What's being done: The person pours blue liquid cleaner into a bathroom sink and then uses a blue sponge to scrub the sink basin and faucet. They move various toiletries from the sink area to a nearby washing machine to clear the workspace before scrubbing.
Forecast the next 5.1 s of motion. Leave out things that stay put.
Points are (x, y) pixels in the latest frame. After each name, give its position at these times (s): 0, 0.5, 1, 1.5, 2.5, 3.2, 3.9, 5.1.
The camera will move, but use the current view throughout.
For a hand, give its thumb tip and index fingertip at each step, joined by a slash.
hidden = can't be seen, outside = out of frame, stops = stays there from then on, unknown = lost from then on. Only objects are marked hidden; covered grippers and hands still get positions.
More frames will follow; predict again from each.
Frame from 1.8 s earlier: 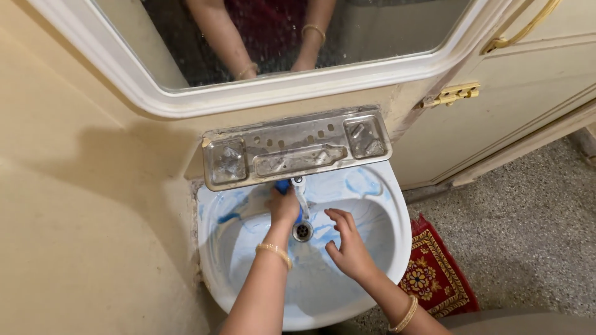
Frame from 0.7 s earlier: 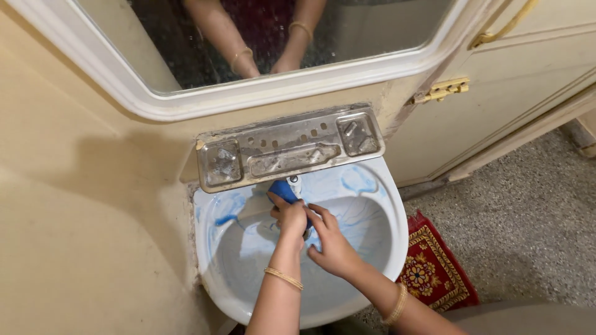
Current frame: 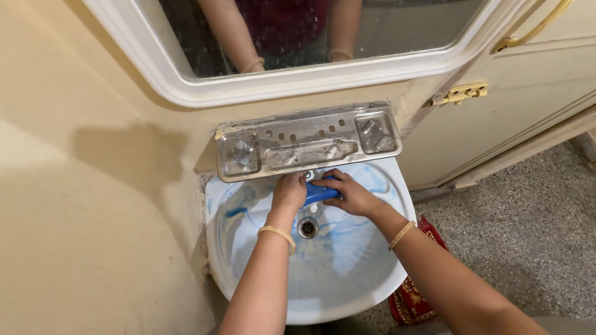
blue scrub brush: (319, 193) (330, 223) (323, 209) (328, 212) (330, 196) (318, 175) (342, 193) (353, 214)
left hand: (305, 176)/(306, 171) (314, 176)/(305, 169) (312, 173)/(306, 168) (309, 182)/(304, 173) (293, 255)/(291, 248) (293, 258)/(290, 248) (300, 255)/(296, 245) (256, 263)/(249, 253)
right hand: (327, 206)/(314, 184) (324, 241)/(340, 215) (312, 230)/(335, 208) (318, 225)/(344, 206) (330, 203)/(334, 190) (315, 184)/(329, 174) (341, 216)/(345, 188) (333, 206)/(345, 214)

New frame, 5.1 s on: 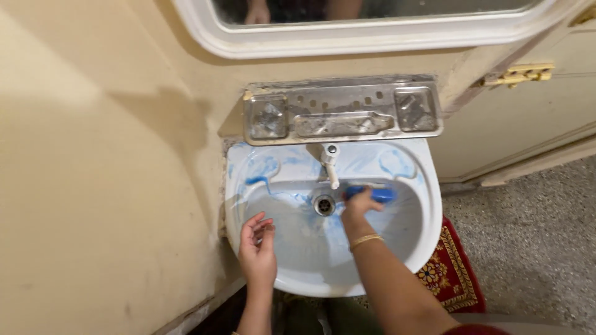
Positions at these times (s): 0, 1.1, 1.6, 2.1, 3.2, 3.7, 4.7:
blue scrub brush: (371, 195) (315, 201) (335, 224) (327, 256) (339, 257) (358, 245) (447, 222)
left hand: (270, 226)/(263, 215) (282, 227)/(278, 216) (248, 245)/(242, 232) (250, 257)/(243, 246) (257, 259)/(251, 246) (260, 265)/(255, 253) (409, 282)/(408, 254)
right hand: (350, 184)/(361, 193) (328, 218)/(318, 194) (347, 234)/(331, 220) (340, 266)/(320, 249) (350, 253)/(323, 255) (363, 257)/(345, 238) (437, 232)/(461, 215)

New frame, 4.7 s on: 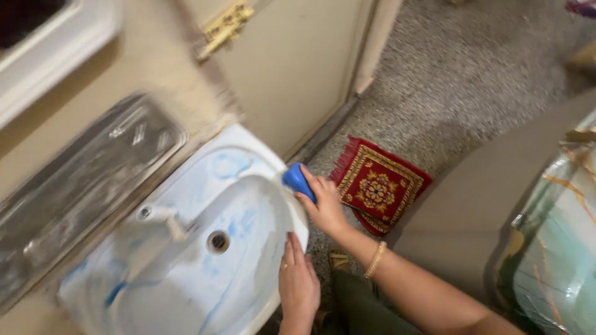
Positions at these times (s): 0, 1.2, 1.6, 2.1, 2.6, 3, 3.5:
blue scrub brush: (299, 182) (288, 170) (301, 178) (311, 211) (316, 221) (320, 243) (286, 296)
left hand: (309, 257)/(293, 234) (272, 189)/(236, 171) (274, 191)/(239, 172) (269, 183)/(234, 166) (312, 245)/(296, 217) (276, 276)/(272, 264) (262, 288)/(260, 281)
right hand: (298, 197)/(304, 168) (292, 182)/(284, 158) (304, 190)/(291, 165) (316, 226)/(315, 199) (315, 223)/(321, 199) (320, 239)/(329, 225) (305, 270)/(304, 260)

